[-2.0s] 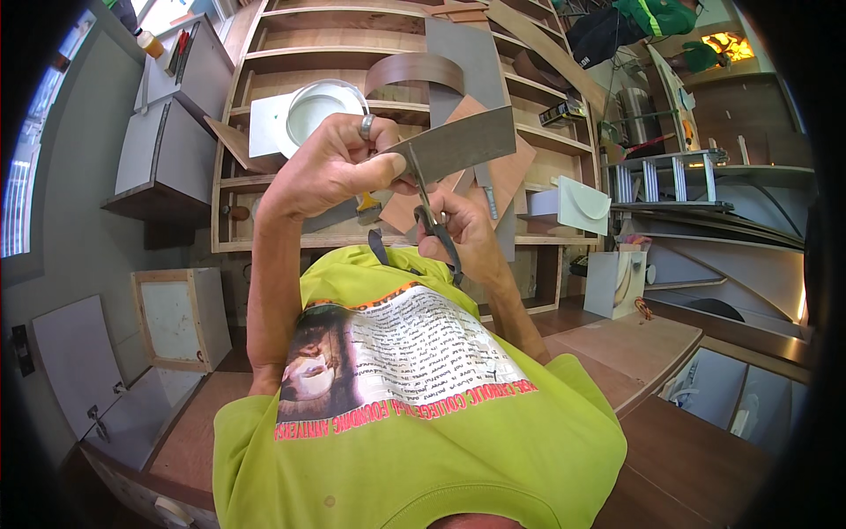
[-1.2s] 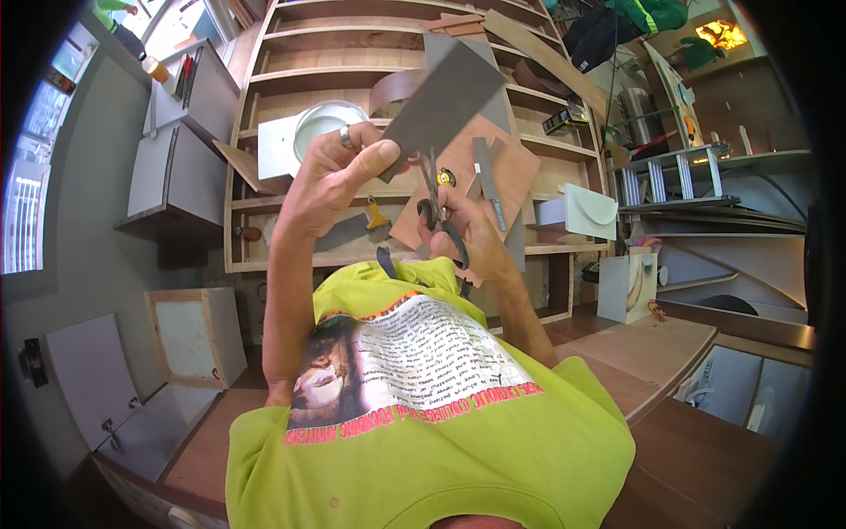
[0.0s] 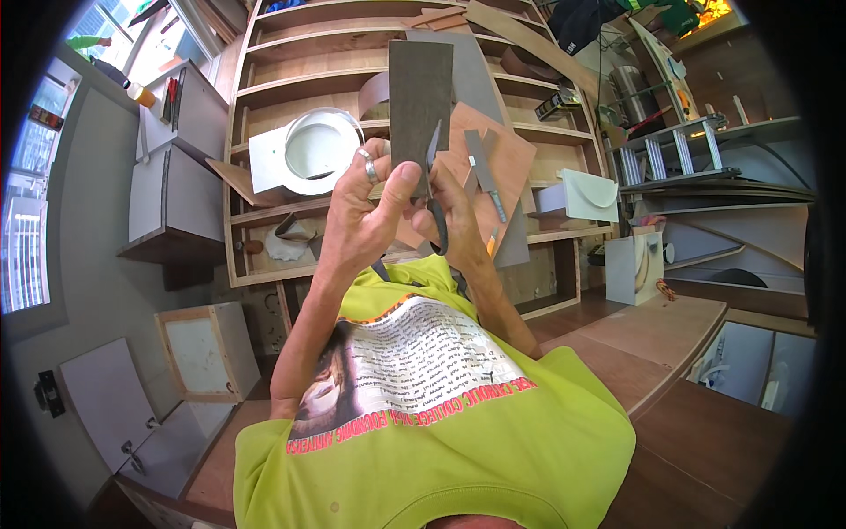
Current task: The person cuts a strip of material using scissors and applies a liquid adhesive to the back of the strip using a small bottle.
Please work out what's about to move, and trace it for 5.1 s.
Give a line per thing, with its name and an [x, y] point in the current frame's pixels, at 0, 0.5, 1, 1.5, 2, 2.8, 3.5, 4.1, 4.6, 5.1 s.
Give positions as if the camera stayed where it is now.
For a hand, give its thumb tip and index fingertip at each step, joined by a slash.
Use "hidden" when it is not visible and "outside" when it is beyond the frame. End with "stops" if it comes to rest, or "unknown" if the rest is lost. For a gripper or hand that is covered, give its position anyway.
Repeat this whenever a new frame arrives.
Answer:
grey laminate strip: [418, 114] [416, 117] [412, 123] [447, 153] [453, 159] [379, 212] [342, 242] [212, 288] [173, 326] [165, 329]
black-handled scissors: [428, 189] [429, 191] [432, 206] [501, 170] [468, 204] [467, 225] [463, 217] hidden hidden hidden
left hand: [414, 169]/[426, 176] [415, 169]/[427, 177] [411, 173]/[429, 182] [437, 195]/[444, 199] [453, 188]/[460, 206] [398, 231]/[403, 231] [359, 257]/[356, 262] [224, 284]/[231, 289] [176, 335]/[176, 338] [170, 340]/[167, 342]
right hand: [408, 224]/[410, 183] [402, 224]/[417, 201] [409, 240]/[419, 206] [455, 189]/[476, 166] [465, 217]/[477, 214] [467, 231]/[476, 226] [454, 229]/[457, 224] [229, 281]/[224, 279] [167, 307]/[168, 306] [160, 313]/[161, 311]

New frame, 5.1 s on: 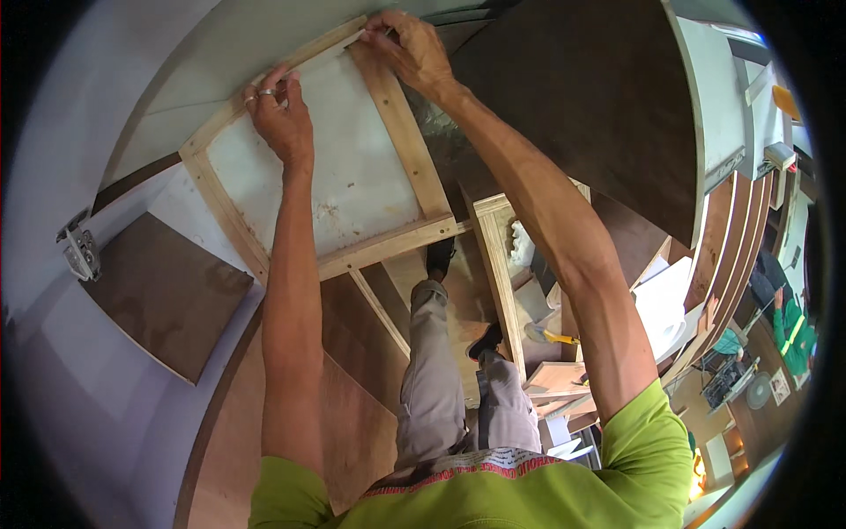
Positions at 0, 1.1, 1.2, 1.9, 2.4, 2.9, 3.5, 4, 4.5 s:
grey laminate strip: [321, 56] [328, 53] [328, 51] [321, 56] [321, 54] [315, 52] [300, 54] [280, 50] hidden
left hand: [295, 75]/[286, 66] [295, 73]/[293, 64] [296, 71]/[293, 63] [297, 69]/[286, 69] [307, 64]/[287, 61] [314, 58]/[285, 53] [316, 55]/[276, 55] [295, 56]/[264, 60] [416, 258]/[417, 253]
right hand: [367, 35]/[369, 30] [374, 50]/[382, 40] [372, 50]/[378, 43] [361, 43]/[375, 43] [359, 45]/[372, 45] [355, 43]/[370, 42] [491, 237]/[495, 229] [471, 294]/[474, 286] [481, 325]/[482, 311]

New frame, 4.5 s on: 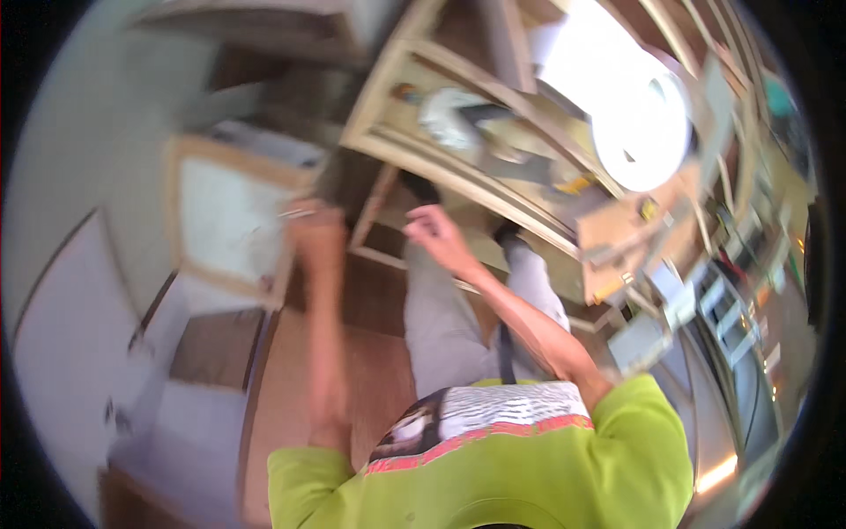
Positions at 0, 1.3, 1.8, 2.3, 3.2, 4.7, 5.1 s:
grey laminate strip: hidden [550, 248] [502, 251] [382, 220] [384, 211] [635, 273] [704, 377]
plastic bottle of amber glue: [404, 93] [404, 93] [404, 93] [404, 93] [404, 93] [712, 352] [717, 436]
left hand: [320, 217]/[319, 213] [537, 246]/[537, 237] [489, 254]/[490, 248] [374, 238]/[375, 235] [374, 226]/[381, 228] [622, 292]/[621, 278] [697, 383]/[698, 381]
right hand: [415, 227]/[416, 215] [582, 223]/[555, 223] [531, 223]/[505, 222] [420, 157]/[404, 165] [430, 96]/[423, 116] [706, 356]/[706, 333] [715, 430]/[722, 414]

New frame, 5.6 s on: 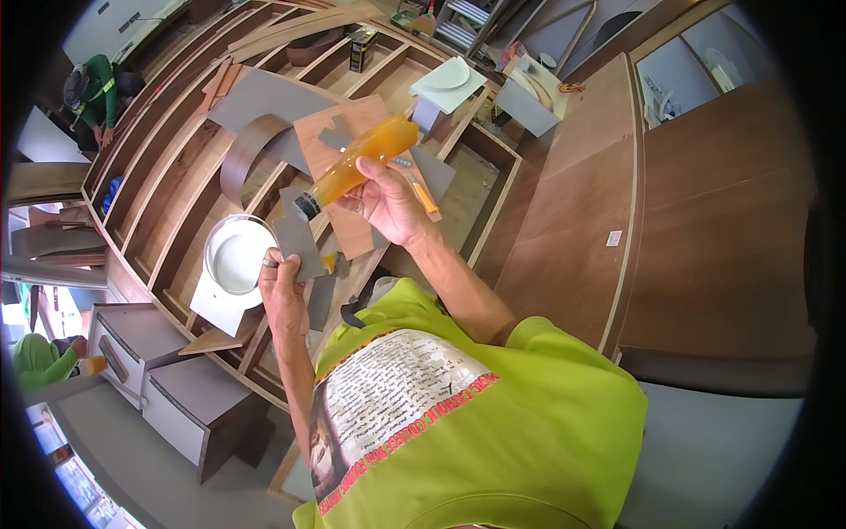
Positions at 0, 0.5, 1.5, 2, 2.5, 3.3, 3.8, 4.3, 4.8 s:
grey laminate strip: [297, 238] [279, 239] [274, 224] [266, 227] [266, 234] [271, 235] [267, 233] [253, 231] [258, 227]
plastic bottle of amber glue: [360, 161] [324, 149] [293, 120] [275, 178] [262, 155] [286, 149] [281, 193] [266, 177] [262, 191]
left hand: [293, 257]/[286, 262] [280, 263]/[274, 271] [281, 243]/[279, 258] [276, 249]/[271, 265] [276, 255]/[273, 267] [281, 262]/[277, 275] [273, 257]/[275, 269] [261, 256]/[267, 264] [275, 257]/[272, 257]
right hand: [365, 162]/[346, 155] [326, 152]/[316, 139] [299, 114]/[292, 95] [275, 192]/[264, 169] [264, 180]/[250, 160] [280, 180]/[274, 157] [281, 209]/[268, 185] [272, 206]/[257, 188] [263, 218]/[253, 200]

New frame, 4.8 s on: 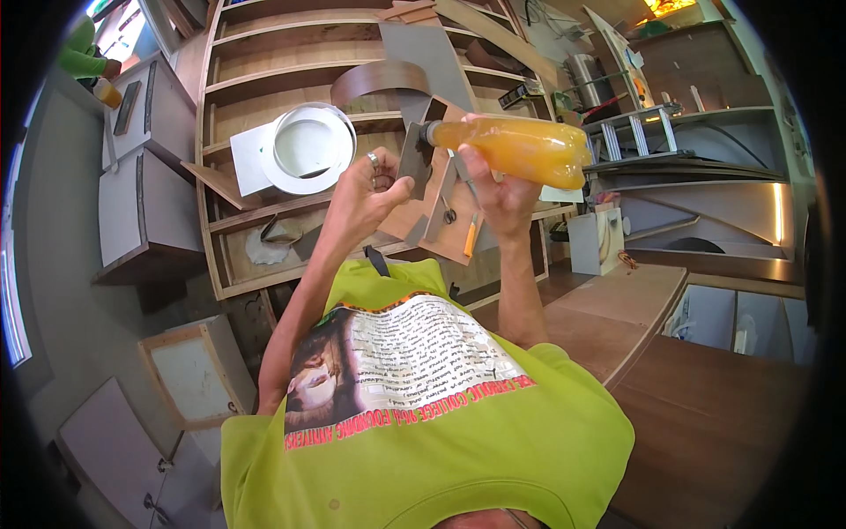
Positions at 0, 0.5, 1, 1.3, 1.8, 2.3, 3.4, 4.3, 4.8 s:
grey laminate strip: [419, 148] [419, 149] [422, 153] [422, 152] [422, 158] [423, 153] [411, 144] [386, 127] [397, 113]
plastic bottle of amber glue: [513, 147] [502, 167] [506, 142] [507, 142] [493, 170] [512, 157] [500, 151] [471, 187] [504, 135]
left hand: [407, 181]/[402, 178] [407, 179]/[405, 171] [409, 182]/[407, 172] [407, 182]/[406, 174] [403, 180]/[403, 171] [404, 182]/[405, 167] [396, 178]/[393, 166] [365, 158]/[365, 160] [383, 161]/[380, 162]
right hand: [462, 153]/[469, 134] [452, 159]/[460, 139] [453, 152]/[462, 130] [453, 151]/[464, 127] [447, 171]/[452, 145] [453, 160]/[464, 143] [448, 162]/[454, 146] [432, 195]/[437, 171] [464, 143]/[475, 119]

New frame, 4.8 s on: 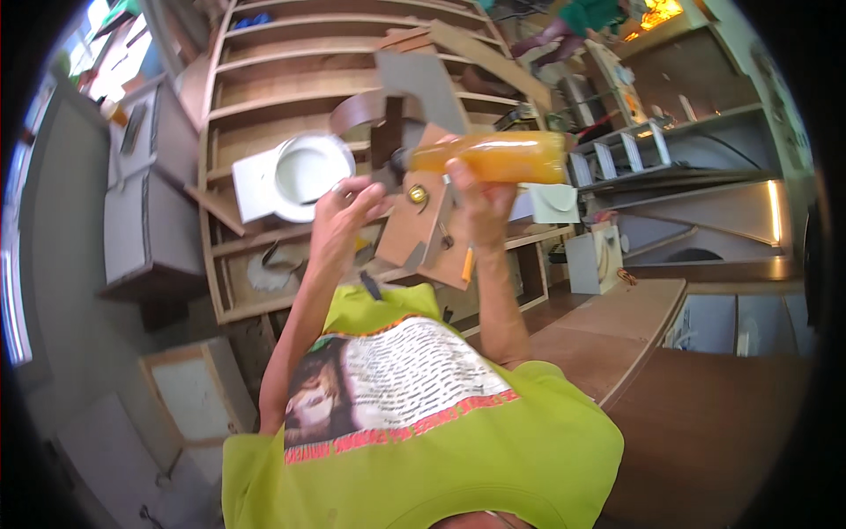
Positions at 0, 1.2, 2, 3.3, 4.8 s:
grey laminate strip: [387, 140] [383, 142] [399, 154] [376, 156] [404, 164]
plastic bottle of amber glue: [486, 157] [471, 175] [463, 177] [467, 178] [481, 177]
left hand: [375, 187]/[372, 187] [373, 187]/[369, 189] [385, 193]/[383, 196] [390, 206]/[376, 184] [406, 212]/[398, 170]
right hand: [448, 167]/[458, 144] [426, 189]/[430, 167] [423, 186]/[426, 165] [424, 196]/[427, 174] [484, 176]/[474, 165]

